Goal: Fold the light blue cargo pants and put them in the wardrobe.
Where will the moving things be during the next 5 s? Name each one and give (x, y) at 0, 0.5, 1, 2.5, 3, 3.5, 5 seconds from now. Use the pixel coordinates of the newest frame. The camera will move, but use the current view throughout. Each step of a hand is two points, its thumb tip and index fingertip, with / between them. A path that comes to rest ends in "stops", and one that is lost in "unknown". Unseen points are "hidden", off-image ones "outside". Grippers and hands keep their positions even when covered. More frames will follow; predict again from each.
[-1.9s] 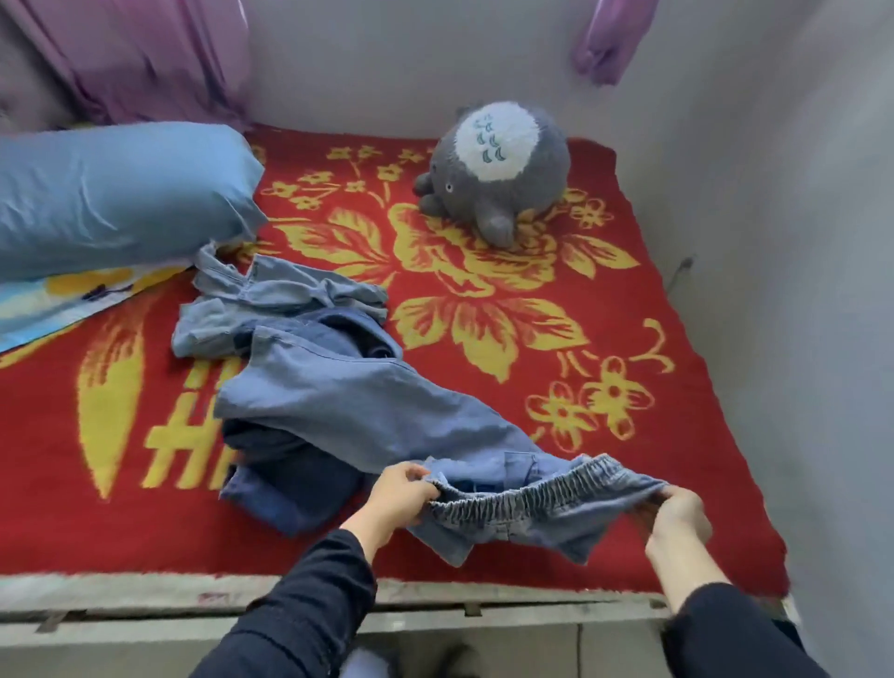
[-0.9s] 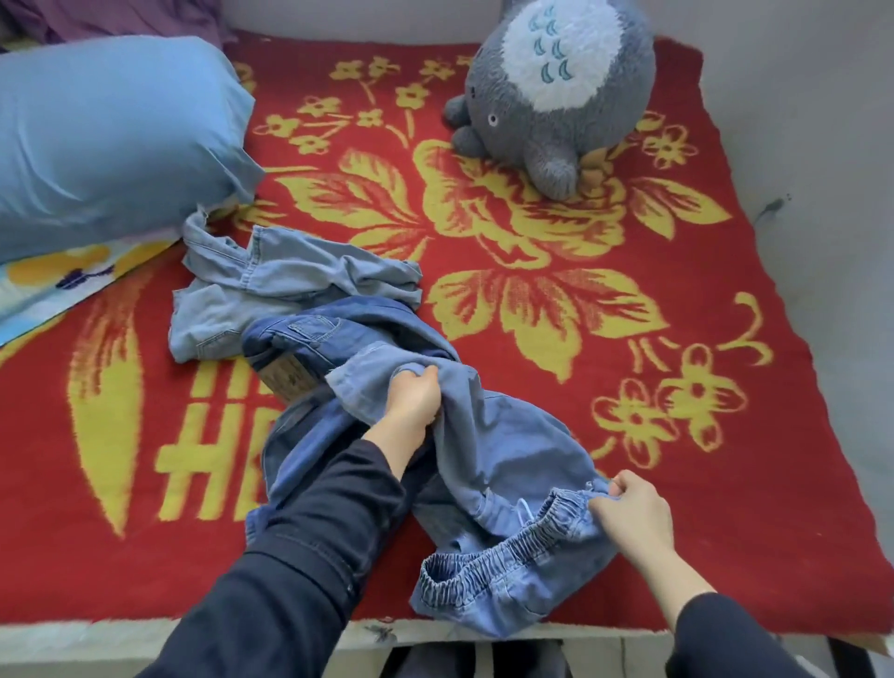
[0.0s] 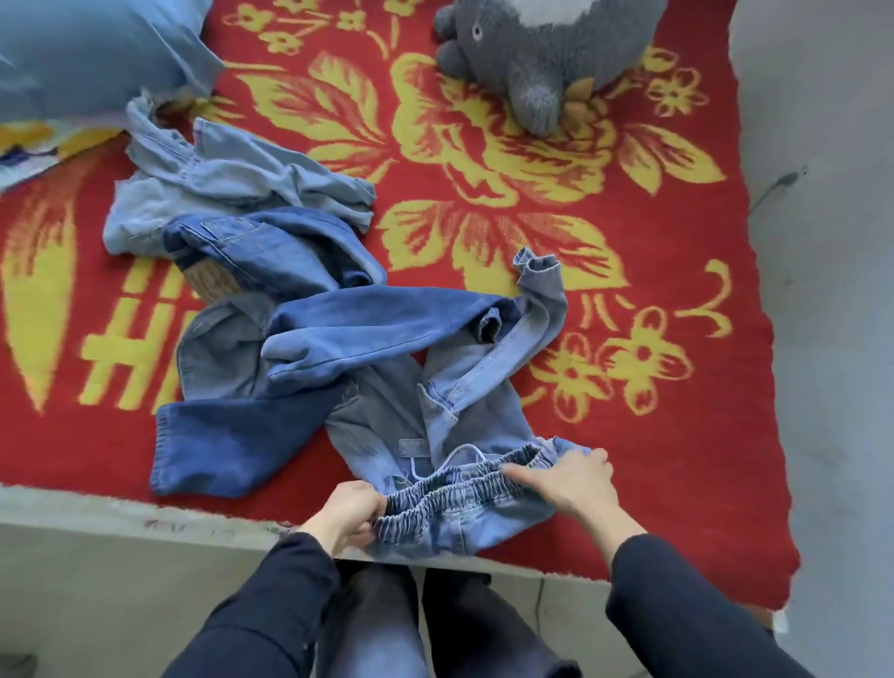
light blue cargo pants: (454, 433) (484, 422) outside (533, 334) (542, 326) (552, 332) (530, 370)
dark blue jeans: (279, 328) (279, 328) (384, 215) (329, 212) (328, 186) (303, 200) (303, 200)
left hand: (367, 518)/(370, 506) (401, 399)/(389, 404) outside (425, 267)/(411, 286) (300, 127)/(286, 124) (449, 263)/(459, 289) (446, 455)/(404, 417)
right hand: (504, 466)/(552, 467) (607, 416)/(597, 417) (856, 54)/(822, 74) (479, 254)/(508, 237) (532, 264)/(534, 270) (525, 322)/(531, 318) (603, 473)/(628, 456)

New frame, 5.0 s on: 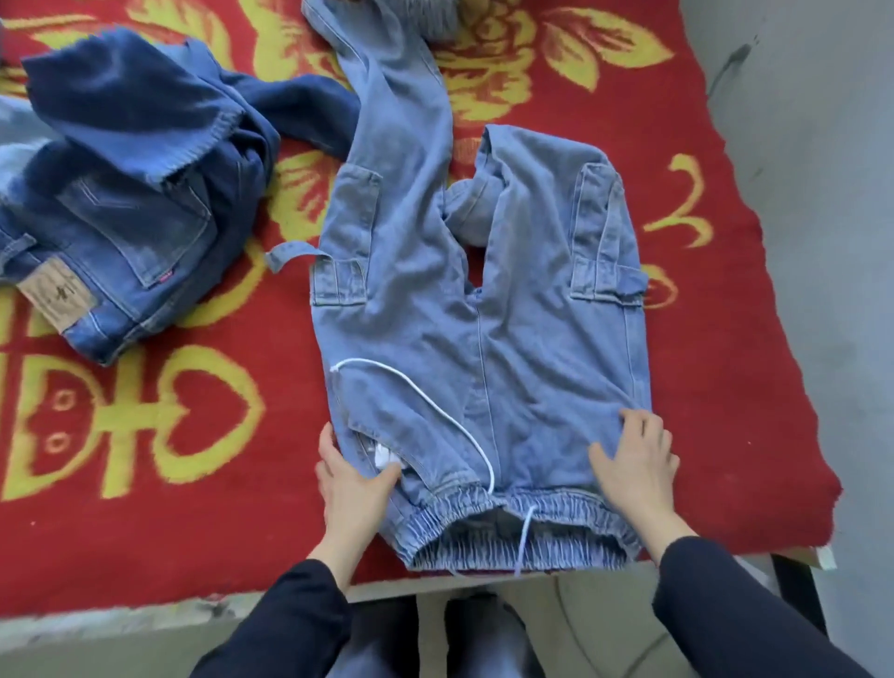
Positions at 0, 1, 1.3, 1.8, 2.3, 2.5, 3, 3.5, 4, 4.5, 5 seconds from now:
light blue cargo pants: (482, 335) (492, 425) (489, 404) (528, 351) (531, 339) (533, 339) (579, 211) (527, 303) (411, 335) (431, 346) (407, 324)
left hand: (397, 466)/(337, 429) (415, 675)/(417, 641) (449, 447)/(455, 450) (478, 227)/(484, 258) (485, 245)/(483, 242) (481, 251)/(493, 229) outside (353, 191)/(314, 180) (299, 170)/(309, 207) (338, 154)/(327, 159) (325, 47)/(316, 47)
right hand: (595, 441)/(621, 414) (623, 627)/(637, 615) (611, 426)/(614, 429) (607, 221)/(623, 187) (576, 237)/(573, 256) (529, 200)/(532, 240) outside (517, 191)/(512, 177) (407, 158)/(407, 158) (436, 157)/(443, 153) (400, 33)/(387, 22)

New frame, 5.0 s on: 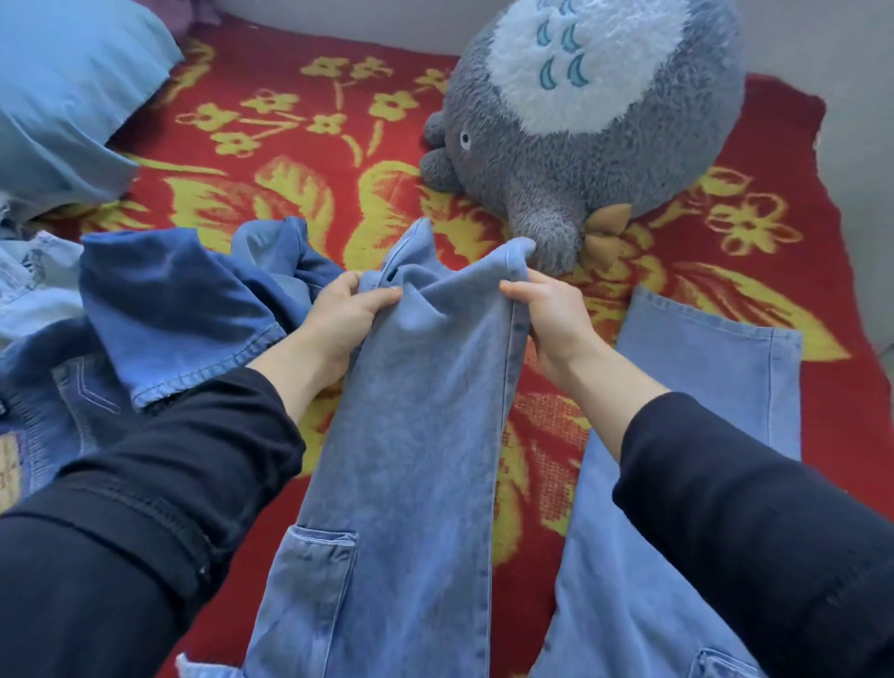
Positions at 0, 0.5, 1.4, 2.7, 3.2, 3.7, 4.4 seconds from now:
light blue cargo pants: (419, 545) (422, 605) (422, 605) (439, 532) (433, 548) (417, 548) (423, 600)
left hand: (402, 289)/(391, 290) (405, 385)/(393, 332) outside outside outside outside outside
right hand: (498, 293)/(486, 276) (545, 411)/(552, 395) outside outside outside outside outside

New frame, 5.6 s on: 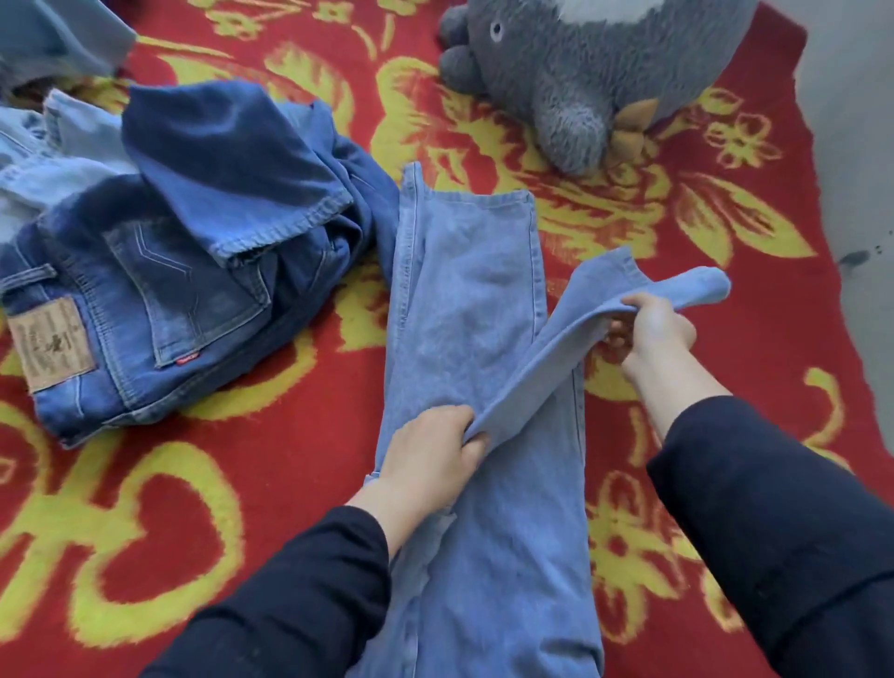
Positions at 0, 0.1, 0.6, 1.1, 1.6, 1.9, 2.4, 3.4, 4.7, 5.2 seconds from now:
light blue cargo pants: (503, 531) (506, 515) (486, 469) (470, 499) (470, 499) (470, 499) (468, 537) (507, 652) (490, 426) (490, 426)
left hand: (480, 427)/(460, 441) (470, 412)/(445, 429) (387, 374)/(380, 383) (409, 410)/(382, 406) outside/(298, 671) outside outside outside (448, 481)/(419, 411) (383, 606)/(338, 605)
right hand: (621, 305)/(626, 309) (610, 262)/(610, 265) (410, 264)/(413, 234) (497, 437)/(502, 392) outside/(589, 662) outside outside outside (578, 490)/(590, 458) (582, 628)/(597, 614)

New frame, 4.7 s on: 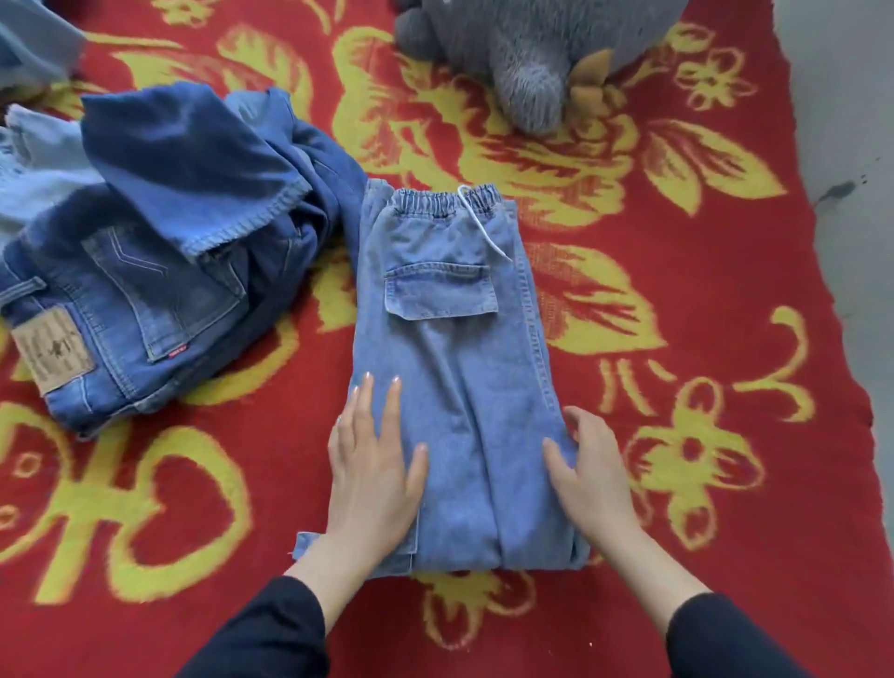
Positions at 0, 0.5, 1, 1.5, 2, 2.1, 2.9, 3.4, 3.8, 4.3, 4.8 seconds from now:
light blue cargo pants: (461, 391) (461, 391) (460, 398) (466, 403) (461, 401) (461, 401) outside (498, 565) (491, 551) (494, 604) outside
left hand: (423, 444)/(393, 384) (371, 553)/(336, 557) (334, 562)/(342, 583) (328, 578)/(342, 602) (395, 586)/(418, 491) (390, 546)/(428, 487) outside (379, 444)/(388, 421) (456, 478)/(408, 411) (450, 570)/(427, 514) outside
right hand: (548, 442)/(559, 413) (554, 561)/(569, 549) (559, 550)/(563, 565) (591, 569)/(592, 578) (556, 574)/(532, 498) (555, 551)/(525, 494) outside (554, 430)/(548, 416) (509, 469)/(499, 393) (517, 536)/(518, 493) outside

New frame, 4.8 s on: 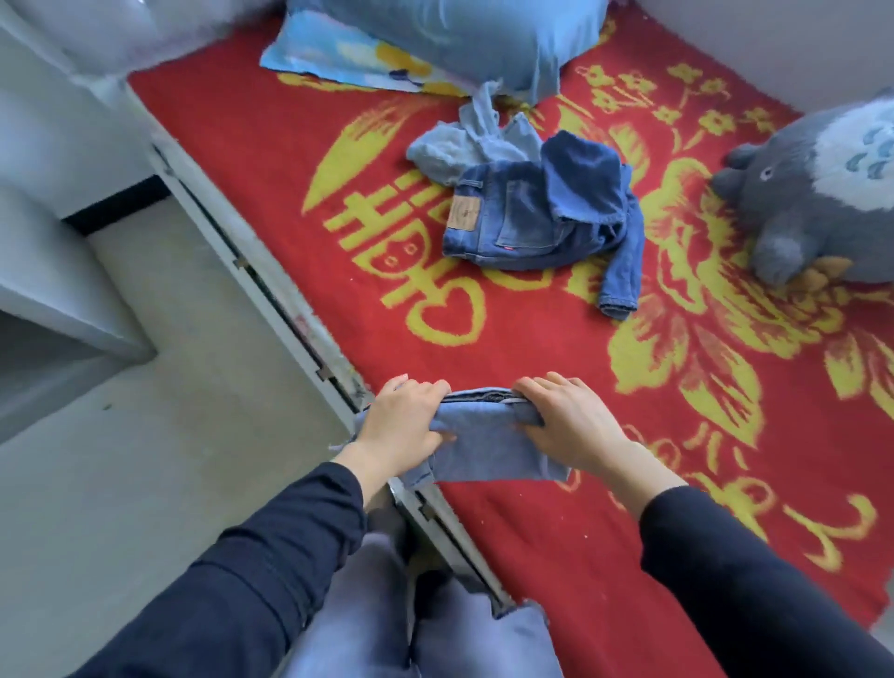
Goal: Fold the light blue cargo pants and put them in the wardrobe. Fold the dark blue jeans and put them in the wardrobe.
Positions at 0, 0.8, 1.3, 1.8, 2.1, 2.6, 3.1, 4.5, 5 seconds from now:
light blue cargo pants: (482, 440) outside outside outside outside outside outside hidden hidden
left hand: (455, 429)/(443, 399) outside outside outside outside outside outside outside (66, 268)/(113, 258)
right hand: (520, 422)/(516, 401) outside outside outside outside outside outside outside (90, 337)/(147, 305)

